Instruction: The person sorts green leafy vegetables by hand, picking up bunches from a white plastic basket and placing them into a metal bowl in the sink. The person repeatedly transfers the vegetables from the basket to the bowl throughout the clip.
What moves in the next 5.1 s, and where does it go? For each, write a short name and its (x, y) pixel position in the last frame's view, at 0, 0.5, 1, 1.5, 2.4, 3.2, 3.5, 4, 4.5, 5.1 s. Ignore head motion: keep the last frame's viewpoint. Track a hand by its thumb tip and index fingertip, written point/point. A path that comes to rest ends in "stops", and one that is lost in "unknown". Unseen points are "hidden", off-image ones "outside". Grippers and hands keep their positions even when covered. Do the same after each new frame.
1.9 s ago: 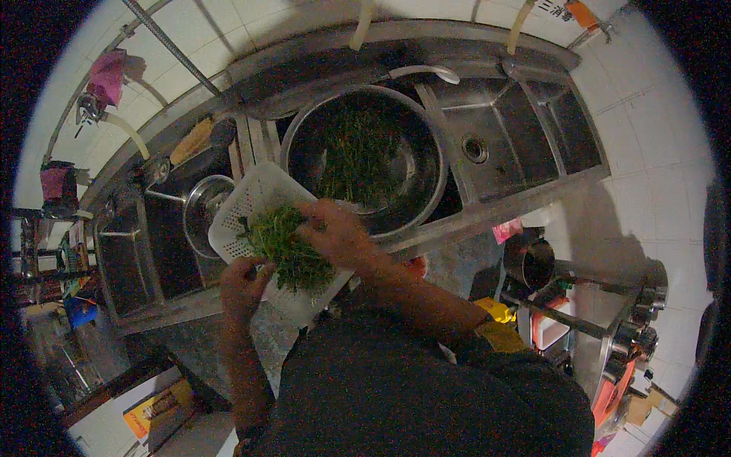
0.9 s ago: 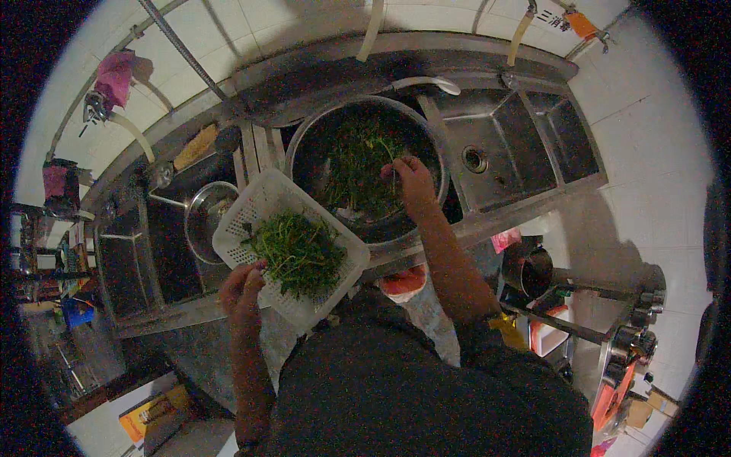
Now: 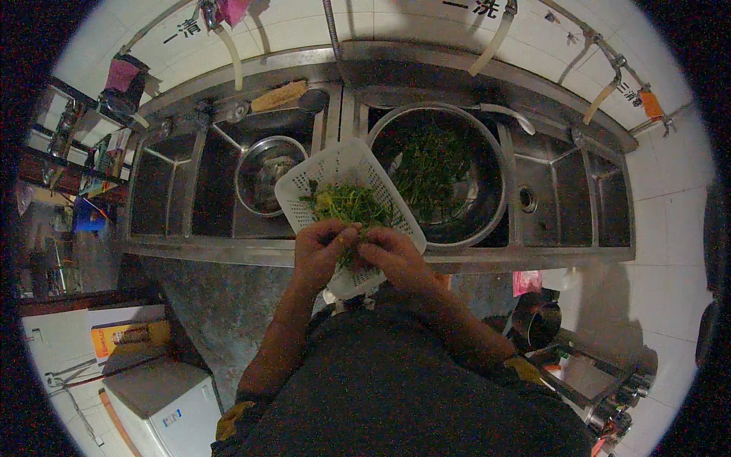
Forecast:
thin leafy green sprig: hidden hidden hidden (416, 185) (350, 224) (329, 229) (290, 212) (328, 226) (304, 226) hidden
left hand: (350, 231)/(351, 230) (344, 234)/(342, 235) (323, 237)/(310, 238) (300, 249)/(299, 249) (337, 208)/(339, 207) (311, 214)/(311, 216) (279, 208)/(280, 209) (321, 222)/(325, 220) (306, 219)/(303, 210) (295, 249)/(295, 240)
right hand: (362, 248)/(357, 251) (359, 243)/(360, 247) (384, 208)/(389, 194) (409, 199)/(415, 199) (381, 257)/(381, 247) (360, 260)/(362, 257) (359, 252)/(358, 235) (340, 238)/(342, 234) (330, 250)/(332, 239) (446, 201)/(449, 202)

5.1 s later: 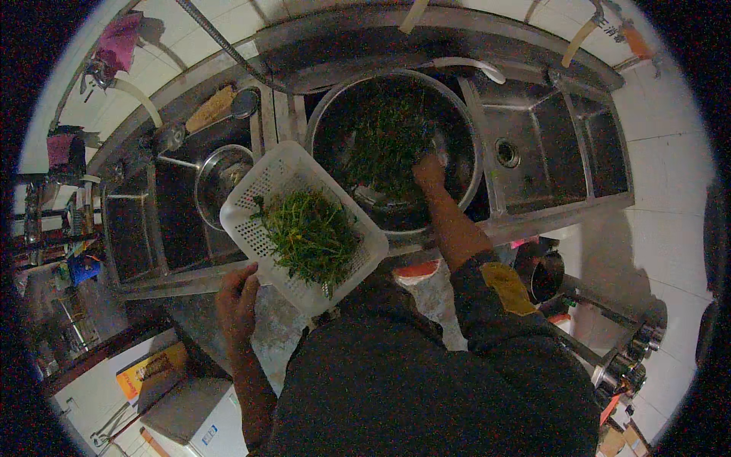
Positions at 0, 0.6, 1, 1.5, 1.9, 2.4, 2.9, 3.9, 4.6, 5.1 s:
leafy green sprig with yellowish leaves: hidden (428, 161) (356, 202) (232, 247) (251, 240) (269, 234) (255, 248) (249, 251) (261, 244) (234, 267)
left hand: (253, 277)/(253, 266) (257, 252)/(264, 242) (295, 247)/(303, 230) (224, 236)/(230, 229) (242, 250)/(251, 242) (283, 229)/(280, 225) (267, 245)/(271, 240) (229, 236)/(249, 212) (254, 245)/(258, 232) (227, 254)/(220, 240)
right hand: (419, 168)/(423, 167) (431, 175)/(427, 171) (379, 214)/(366, 224) (326, 215)/(303, 249) (324, 207)/(306, 235) (284, 244)/(279, 247) (297, 264)/(301, 264) (272, 273)/(280, 267) (290, 263)/(290, 263) (277, 296)/(282, 284)

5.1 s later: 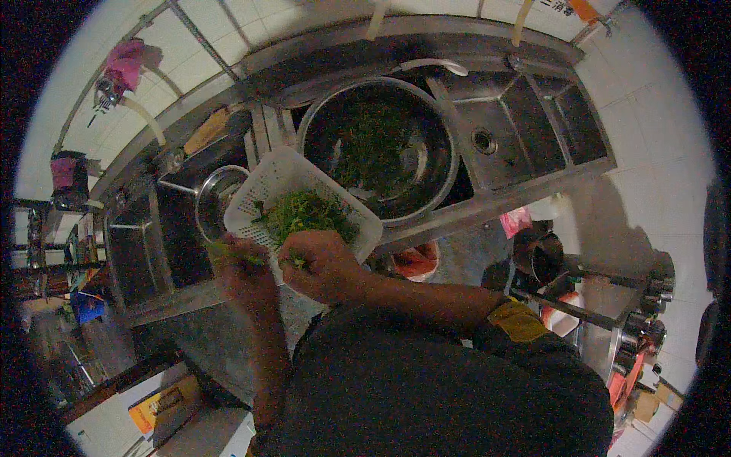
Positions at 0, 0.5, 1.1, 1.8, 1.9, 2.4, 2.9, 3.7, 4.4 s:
long leafy green stem: hidden hidden (375, 147) (259, 218) (255, 221) (235, 253) (240, 252) (210, 262) (255, 249)
left hand: (234, 247)/(227, 236) (271, 248)/(262, 230) (257, 261)/(252, 248) (266, 213)/(270, 202) (266, 224)/(270, 212) (223, 252)/(228, 238) (226, 243)/(235, 236) (194, 265)/(203, 254) (263, 245)/(266, 241)
right hand: (284, 273)/(288, 262) (356, 180)/(362, 178) (377, 169)/(382, 178) (327, 259)/(329, 260) (310, 257)/(311, 260) (300, 260)/(308, 254) (301, 267)/(308, 257) (300, 225)/(302, 208) (287, 264)/(290, 256)

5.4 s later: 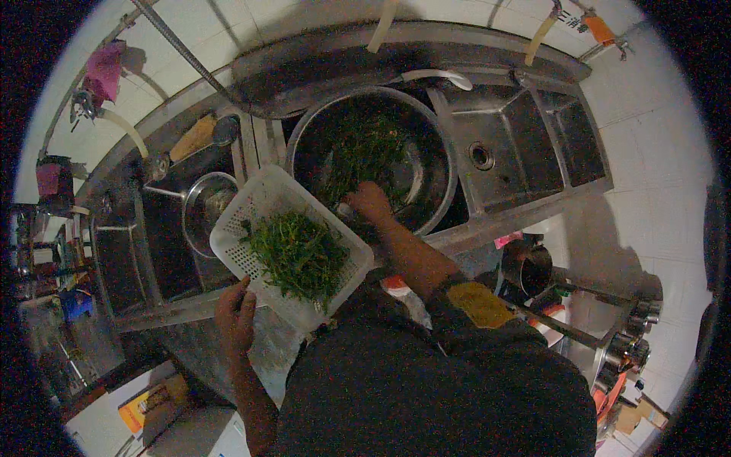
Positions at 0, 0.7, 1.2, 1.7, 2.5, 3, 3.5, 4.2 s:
long green stem with curled tip: hidden (363, 159) (408, 162) (224, 248) (193, 265) (222, 270) (185, 289) (252, 279)
left hand: (251, 293)/(245, 277) (236, 310)/(237, 295) (259, 283)/(265, 269) (233, 257)/(239, 240) (209, 269)/(211, 266) (222, 263)/(230, 258) (182, 281)/(190, 277) (261, 274)/(268, 265)
right hand: (352, 195)/(359, 192) (357, 186)/(361, 188) (409, 213)/(410, 221) (316, 292)/(325, 290) (273, 301)/(267, 284) (289, 290)/(292, 286) (295, 270)/(287, 249) (277, 291)/(274, 278)

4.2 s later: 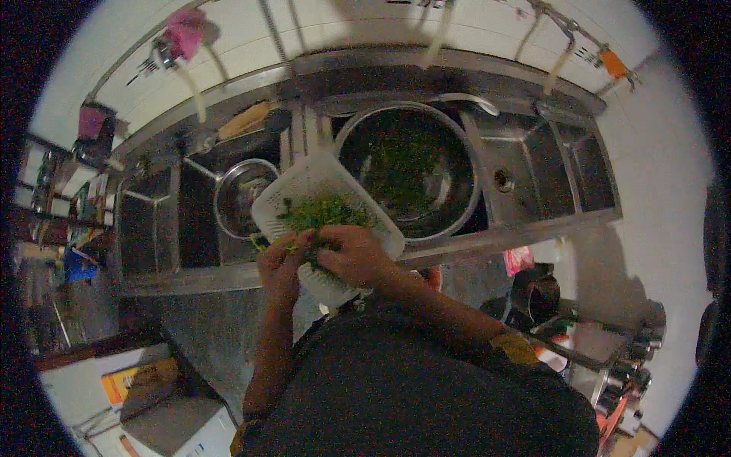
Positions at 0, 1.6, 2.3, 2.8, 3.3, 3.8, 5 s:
short leafy green sprig: hidden (385, 163) (303, 235) hidden hidden hidden hidden
leafy green sprig: hidden hidden hidden hidden hidden (427, 159) (297, 229)
left hand: (302, 241)/(308, 236) (296, 238)/(302, 233) (298, 228)/(301, 229) (282, 226)/(284, 224) (282, 277)/(279, 270) (279, 260)/(282, 253) (296, 233)/(294, 238)
right hand: (316, 256)/(313, 247) (384, 174)/(388, 181) (322, 244)/(319, 241) (324, 231)/(320, 216) (394, 184)/(396, 176) (420, 169)/(424, 169) (328, 250)/(333, 241)

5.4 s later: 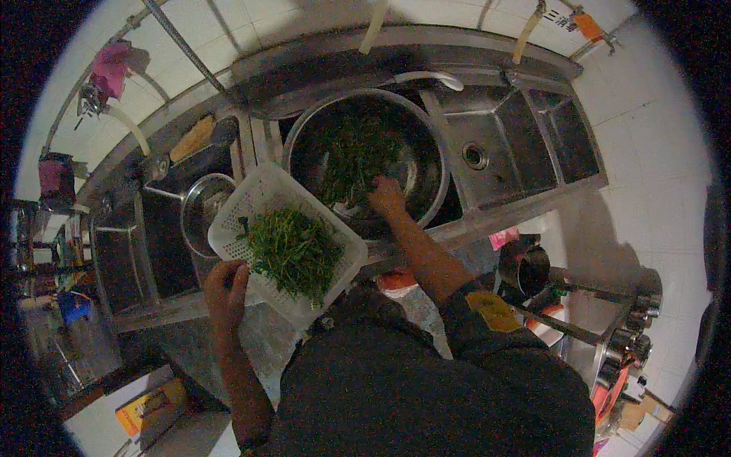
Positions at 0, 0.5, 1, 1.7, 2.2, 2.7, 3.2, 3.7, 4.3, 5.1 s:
thin leafy green sprig: hidden (376, 164) (293, 250) hidden hidden hidden hidden hidden hidden hidden
branching leafy green sprig: hidden hidden hidden (362, 163) (387, 160) (249, 234) (222, 267) (175, 279) (195, 270) (236, 251)
left hand: (244, 266)/(243, 263) (253, 257)/(257, 251) (275, 252)/(276, 241) (229, 287)/(224, 271) (270, 250)/(271, 236) (264, 239)/(270, 236) (229, 269)/(218, 258) (183, 279)/(191, 273) (216, 270)/(222, 265) (264, 262)/(271, 257)
right hand: (369, 192)/(375, 185) (383, 185)/(380, 187) (314, 263)/(313, 265) (353, 182)/(361, 184) (397, 193)/(392, 201) (307, 271)/(304, 273) (280, 286)/(277, 276) (291, 278)/(293, 281) (412, 272)/(412, 258) (373, 244)/(365, 239)

